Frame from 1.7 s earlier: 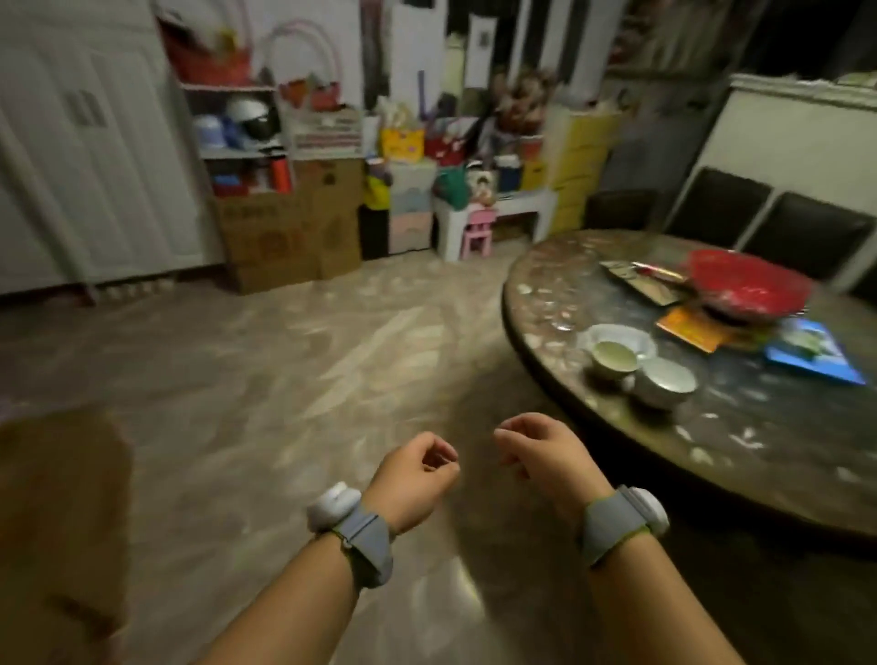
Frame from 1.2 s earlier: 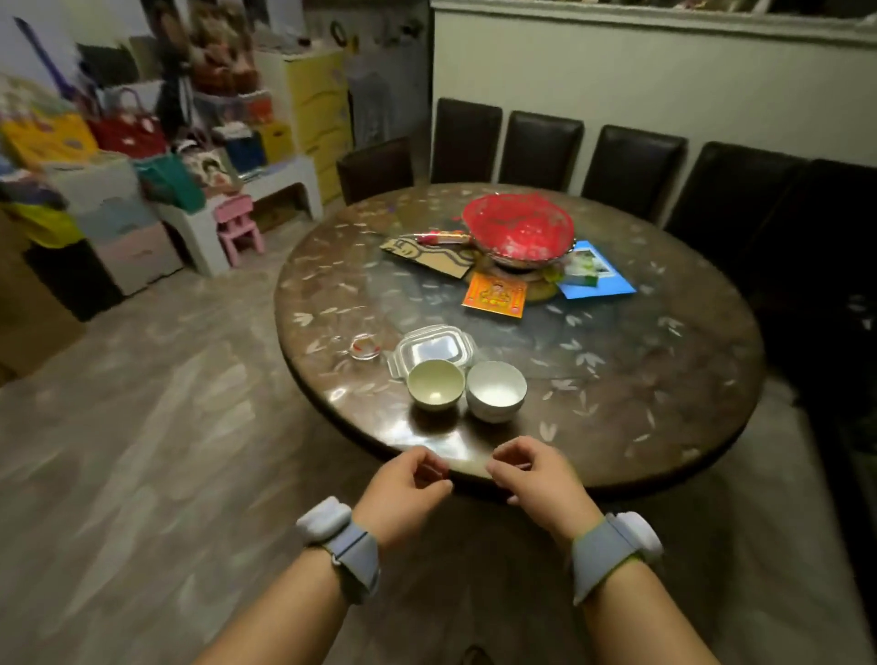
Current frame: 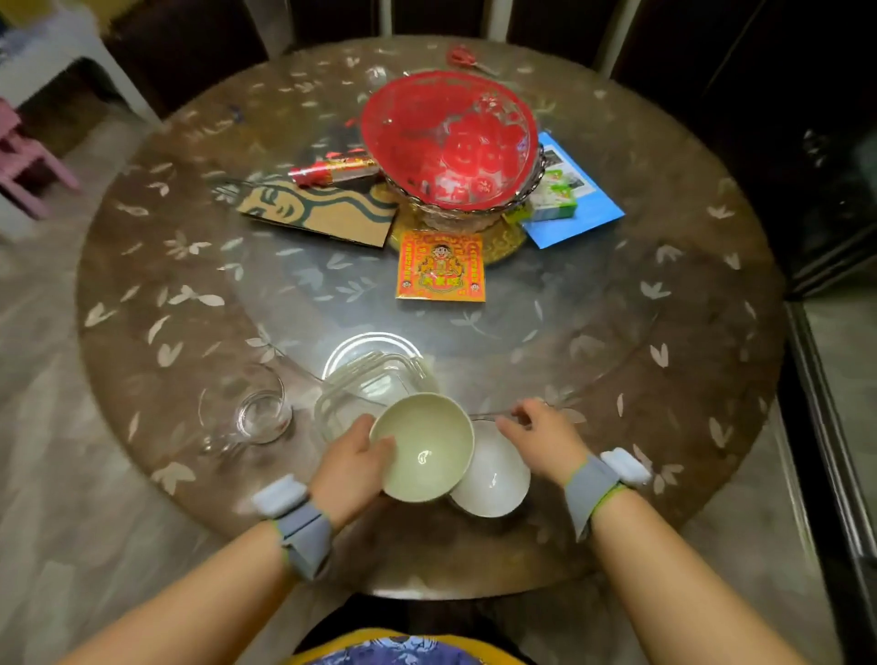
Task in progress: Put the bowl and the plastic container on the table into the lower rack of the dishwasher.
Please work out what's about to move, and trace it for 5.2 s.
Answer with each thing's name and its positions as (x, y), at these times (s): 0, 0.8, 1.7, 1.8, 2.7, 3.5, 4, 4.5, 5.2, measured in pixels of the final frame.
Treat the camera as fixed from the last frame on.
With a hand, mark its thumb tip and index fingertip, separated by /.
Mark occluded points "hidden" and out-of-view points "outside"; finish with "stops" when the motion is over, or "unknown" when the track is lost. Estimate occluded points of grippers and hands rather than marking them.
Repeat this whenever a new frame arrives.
pale green bowl: (422, 447) (480, 466) (303, 509) (310, 502) (162, 586) outside hidden hidden hidden
white patterned bowl: (491, 480) hidden (360, 469) (367, 462) (242, 524) outside outside hidden hidden
white patterned bowl: (491, 468) hidden (344, 480) (351, 473) (191, 554) outside hidden hidden hidden
clear plastic container lid: (367, 394) (367, 394) (378, 416) (373, 419) (283, 508) outside outside hidden hidden
glass mug with colored spots: (247, 409) (247, 409) (247, 409) (247, 409) (253, 403) outside hidden hidden hidden
left hand: (393, 434)/(392, 437) (454, 453)/(438, 432) (317, 522)/(325, 498) (319, 515)/(327, 491) (193, 606)/(236, 558) outside unknown
right hand: (499, 416)/(510, 418) (501, 445)/(503, 449) (387, 403)/(405, 359) (391, 403)/(396, 395) (247, 448)/(215, 356) outside unknown

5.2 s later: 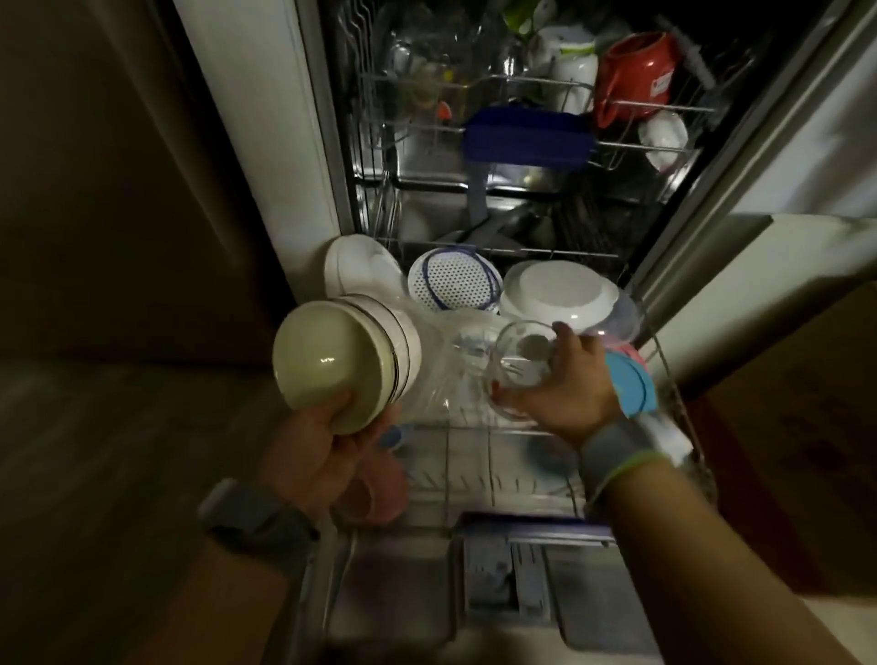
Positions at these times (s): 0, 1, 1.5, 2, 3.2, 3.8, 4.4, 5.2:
pale green bowl: (332, 366) (334, 348) (308, 341) (338, 343) (335, 333) (353, 337) (363, 339) (379, 353)
white patterned bowl: (407, 346) (360, 392) (333, 372) (354, 362) (379, 419) (390, 433) (401, 449) (402, 453)
white patterned bowl: (391, 351) (371, 353) (345, 343) (373, 344) (376, 336) (388, 346) (400, 347) (415, 363)
clear plastic container lid: (436, 363) (427, 342) (444, 292) (442, 299) (422, 325) stops
glass mug with colored spots: (525, 367) (481, 379) (459, 384) stops
left hand: (363, 383)/(368, 376) (376, 369)/(394, 344) (340, 355)/(349, 326) (357, 360)/(369, 344) (346, 360)/(346, 335) (361, 364)/(361, 345) (367, 368)/(371, 347) (382, 383)/(390, 366)
right hand: (491, 391)/(546, 327) (427, 347)/(439, 355) (475, 299)/(473, 289) (470, 299)/(480, 296) (428, 429)/(435, 368) (449, 436)/(413, 369) (443, 472)/(417, 402) (433, 416)/(420, 356)

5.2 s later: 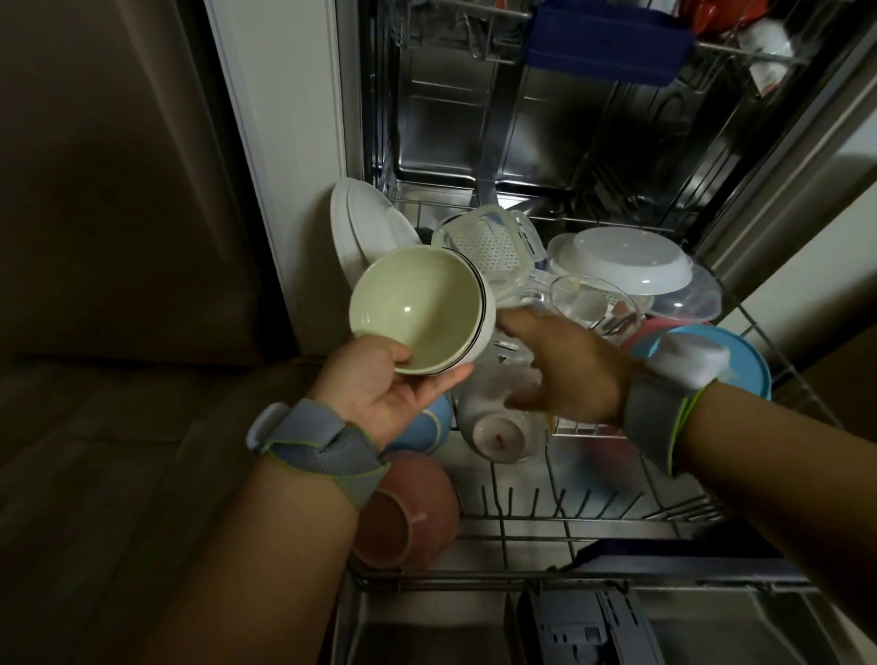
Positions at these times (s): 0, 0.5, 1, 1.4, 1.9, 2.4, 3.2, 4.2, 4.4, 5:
pale green bowl: (415, 308) (446, 315) (412, 306) (432, 307) (443, 312) (449, 315) (505, 345) (631, 405) (619, 430) (634, 490)
white patterned bowl: (485, 306) (512, 316) (508, 439) (499, 475) (512, 512) (515, 520) (522, 506) stops
left hand: (421, 352)/(429, 331) (460, 357)/(495, 363) (409, 322)/(425, 323) (424, 321)/(436, 324) (437, 325)/(442, 330) (442, 327)/(449, 332) (490, 342)/(496, 351) (520, 335)/(529, 340) (534, 348)/(539, 348) (567, 368)/(571, 367)
right hand: (497, 402)/(473, 316) (499, 390)/(496, 270) (540, 504)/(474, 371) (540, 527)/(449, 420) (513, 508)/(474, 467) (532, 533)/(448, 470) (573, 405)/(541, 273) (624, 463)/(594, 328) (618, 477)/(583, 368) (628, 494)/(591, 436)

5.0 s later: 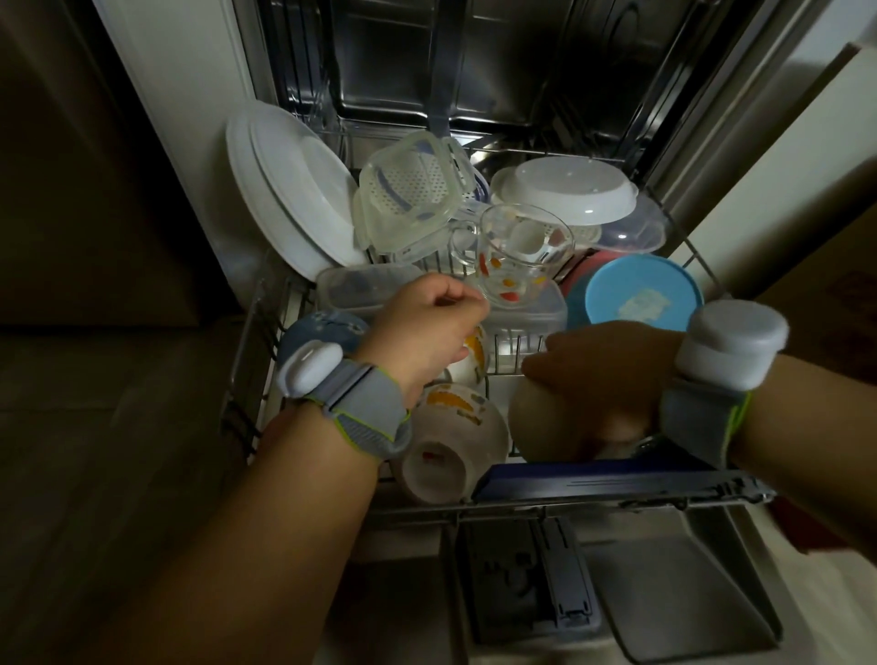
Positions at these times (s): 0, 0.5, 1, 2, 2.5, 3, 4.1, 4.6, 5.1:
pale green bowl: (551, 418) (549, 428) (563, 426) (577, 430) stops
glass mug with colored spots: (519, 254) (519, 254) (519, 254) (512, 250) (569, 247) (531, 321) (563, 325) (564, 336) (532, 362)
left hand: (486, 299)/(490, 296) (498, 314)/(500, 313) (501, 325)/(498, 324) (497, 328)/(492, 327) (500, 316)/(485, 303) (540, 357)/(517, 314) (489, 354)/(500, 338) (494, 362)/(498, 345) (499, 364)/(500, 360)
right hand: (551, 424)/(520, 371) (548, 440)/(521, 383) (562, 434)/(566, 412) (520, 277)/(524, 238) (616, 213)/(602, 234) (579, 291)/(566, 312) (554, 349)/(543, 286) (570, 352)/(541, 293) (547, 385)/(499, 325)

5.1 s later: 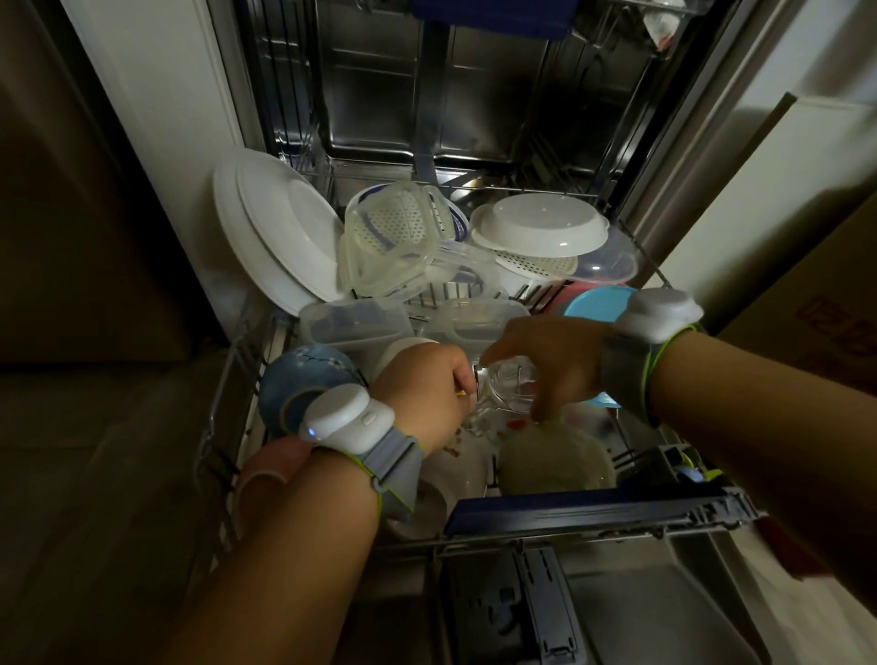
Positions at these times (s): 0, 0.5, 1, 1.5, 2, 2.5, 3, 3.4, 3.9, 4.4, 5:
clear plastic container lid: (397, 240) (397, 240) (402, 243) (463, 219) (643, 374) (650, 421) (645, 403) (635, 399) (655, 382) stops
left hand: (476, 395)/(477, 391) (476, 394)/(480, 390) (459, 380)/(466, 372) (479, 377)/(485, 375) (516, 399)/(513, 378) (522, 416)/(521, 397) (521, 414)/(520, 395) (519, 413)/(518, 394) (540, 397)/(539, 380) (518, 407)/(535, 405) unknown
right hand: (524, 414)/(477, 356) (553, 405)/(482, 352) (446, 266)/(460, 263) (549, 232)/(553, 220) (756, 359)/(729, 352) (709, 417)/(694, 393) (689, 386)/(695, 388) (677, 382)/(694, 354) (612, 550)/(557, 449) (542, 522)/(529, 499) unknown

